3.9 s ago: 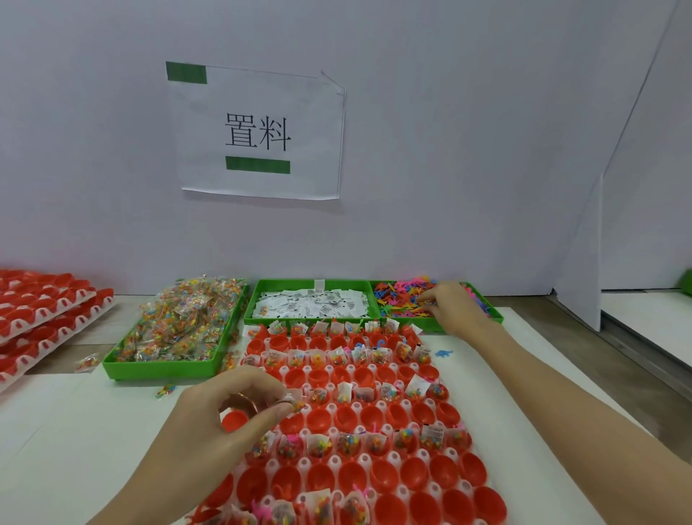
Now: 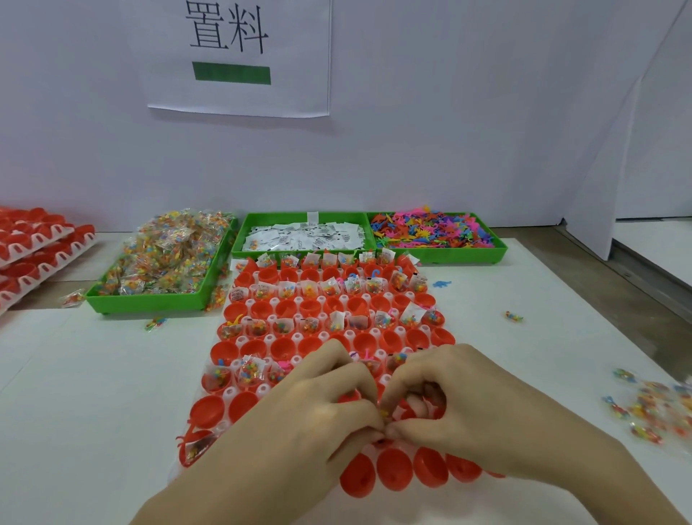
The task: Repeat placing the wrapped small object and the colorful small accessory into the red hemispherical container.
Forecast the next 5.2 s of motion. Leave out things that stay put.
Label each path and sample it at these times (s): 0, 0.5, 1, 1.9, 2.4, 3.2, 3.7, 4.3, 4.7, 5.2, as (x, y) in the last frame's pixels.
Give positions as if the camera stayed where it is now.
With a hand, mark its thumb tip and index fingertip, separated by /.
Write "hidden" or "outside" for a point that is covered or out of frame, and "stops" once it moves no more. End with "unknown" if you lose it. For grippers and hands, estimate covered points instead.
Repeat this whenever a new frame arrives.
clear packet of colorful beads: hidden hidden hidden (206, 269) (235, 288) (247, 301) (302, 351) (305, 354) (290, 338) (268, 322)
small white paper slip: hidden hidden hidden hidden hidden (344, 236) (320, 351) (301, 370) (291, 345) (261, 319)
right hand: (385, 432)/(382, 421) (403, 337)/(392, 362) (430, 298)/(407, 328) (419, 279)/(403, 283) (340, 237)/(363, 242) (343, 232)/(348, 237) (323, 338)/(312, 349) (317, 351)/(306, 344) (339, 287)/(330, 291) (390, 236)/(390, 234)

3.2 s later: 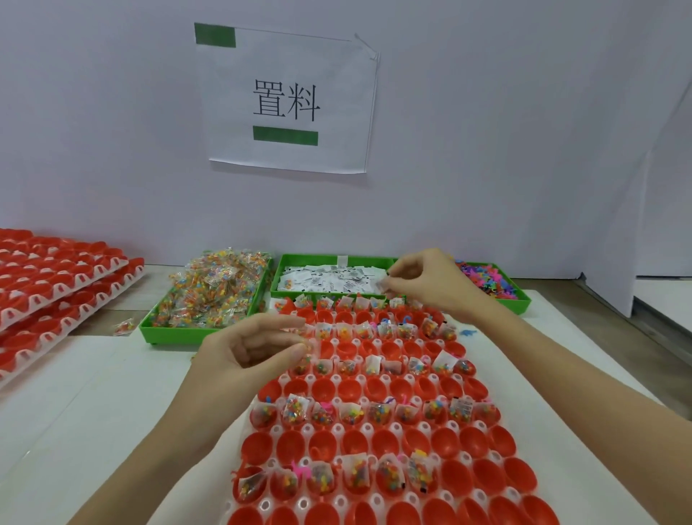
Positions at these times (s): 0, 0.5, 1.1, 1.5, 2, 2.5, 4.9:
clear packet of colorful beads: (306, 343) (359, 395) (361, 397) (352, 382) (327, 364) (327, 370) hidden
small white paper slip: (382, 284) (370, 395) (355, 412) (349, 388) (319, 361) (321, 366) hidden
left hand: (301, 351)/(305, 323) (359, 391)/(354, 375) (353, 396)/(347, 376) (343, 388)/(344, 368) (324, 373)/(322, 343) (327, 374)/(326, 352) unknown
right hand: (381, 280)/(385, 284) (373, 383)/(363, 392) (370, 395)/(362, 388) (388, 334)/(379, 338) (418, 283)/(417, 281) (434, 257)/(432, 263) (473, 470)/(466, 469)

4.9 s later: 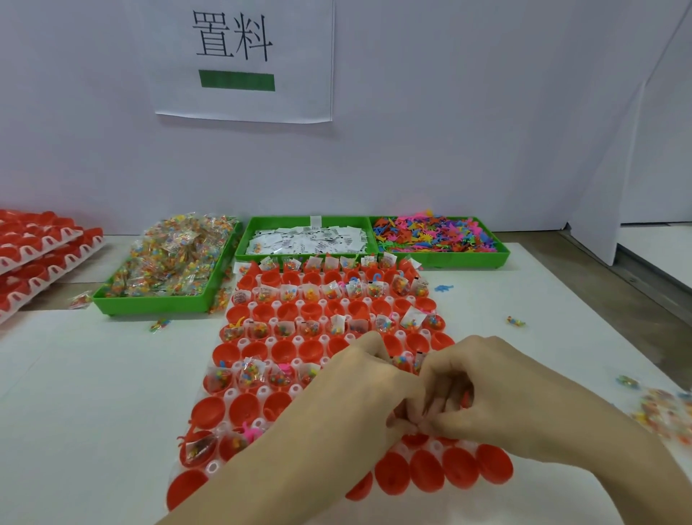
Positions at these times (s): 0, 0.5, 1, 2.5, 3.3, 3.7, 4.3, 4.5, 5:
clear packet of colorful beads: hidden hidden hidden (211, 284) (254, 305) (242, 291) (229, 290) (240, 292) (241, 294)
right hand: (428, 423)/(419, 421) (425, 411)/(418, 416) (437, 337)/(430, 361) (411, 436)/(412, 425) (420, 289)/(403, 309) (353, 226)/(349, 228) (363, 239)/(370, 244) (368, 230)/(366, 237) (352, 245)/(353, 248)

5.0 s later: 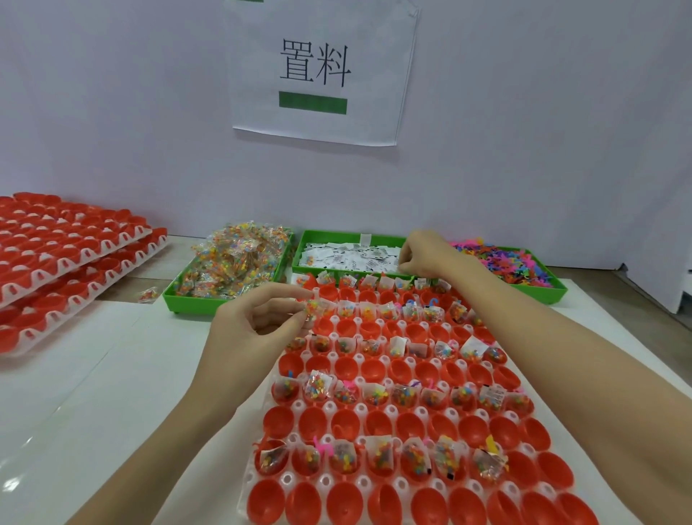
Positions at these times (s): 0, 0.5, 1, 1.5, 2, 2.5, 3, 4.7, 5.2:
clear packet of colorful beads: (315, 307) (348, 332) (379, 361) (340, 318) (329, 319) (329, 317) (395, 362) hidden hidden
small white paper slip: hidden (375, 324) (380, 354) (343, 313) (331, 312) (332, 312) (397, 355) hidden hidden
small pink plastic toy: hidden hidden hidden hidden hidden hidden (447, 317) (529, 459) (531, 455)
left hand: (303, 316)/(311, 297) (341, 337)/(346, 327) (372, 367)/(373, 345) (338, 330)/(341, 314) (324, 328)/(326, 313) (325, 328)/(328, 314) (394, 372)/(390, 360) unknown
right hand: (404, 266)/(404, 269) (378, 312)/(377, 319) (392, 352)/(376, 344) (449, 260)/(442, 263) (446, 264)/(442, 263) (454, 246)/(456, 254) (453, 304)/(440, 316) (545, 470)/(531, 467) (529, 472)/(529, 461)

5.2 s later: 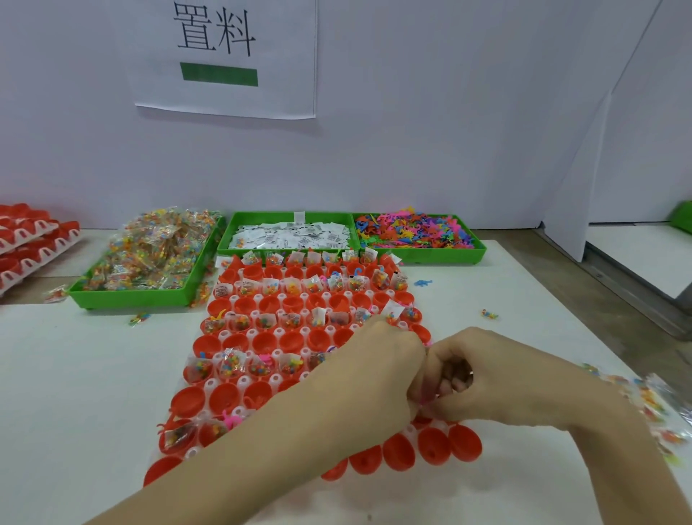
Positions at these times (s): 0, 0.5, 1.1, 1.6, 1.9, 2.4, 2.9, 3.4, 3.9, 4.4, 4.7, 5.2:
clear packet of colorful beads: hidden hidden (166, 273) (170, 270) (213, 289) (216, 289) (215, 290) (217, 286) (289, 336) (284, 317) (287, 324) (264, 326)
small white paper slip: hidden hidden hidden hidden hidden hidden hidden (340, 207) (308, 307) (292, 320) (296, 321) (269, 325)
right hand: (424, 412)/(425, 403) (417, 328)/(417, 355) (403, 312)/(397, 341) (420, 282)/(402, 291) (349, 244)/(336, 244) (328, 244)/(329, 243) (328, 241)/(326, 243) (328, 210)/(329, 213) (308, 294)/(301, 282) (286, 326)/(278, 303) (295, 331)/(278, 273) (333, 279)/(317, 274)

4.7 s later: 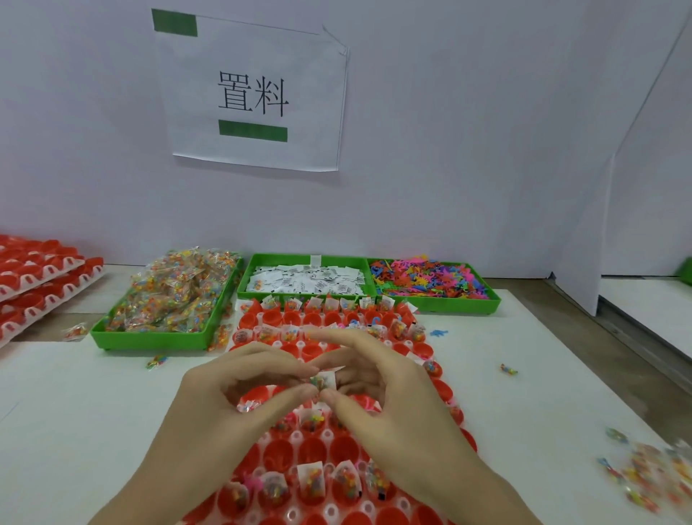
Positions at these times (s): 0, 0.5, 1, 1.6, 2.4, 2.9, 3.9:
clear packet of colorful beads: (318, 383) (295, 385) (276, 373) (273, 369) (307, 390) (436, 413) hidden
small white paper slip: (327, 380) (300, 383) (281, 371) (276, 367) (311, 389) (442, 412) hidden
small red plastic toy: hidden hidden hidden hidden (389, 340) (453, 409) hidden
left hand: (307, 394)/(315, 372) (295, 386)/(304, 360) (274, 372)/(284, 360) (269, 371)/(279, 357) (302, 388)/(310, 373) (430, 405)/(440, 394) (484, 448)/(485, 443)
right hand: (323, 390)/(311, 331) (361, 334)/(345, 329) (408, 277)/(399, 277) (402, 280)/(406, 280) (394, 346)/(390, 340) (462, 410)/(450, 401) (493, 485)/(487, 493)

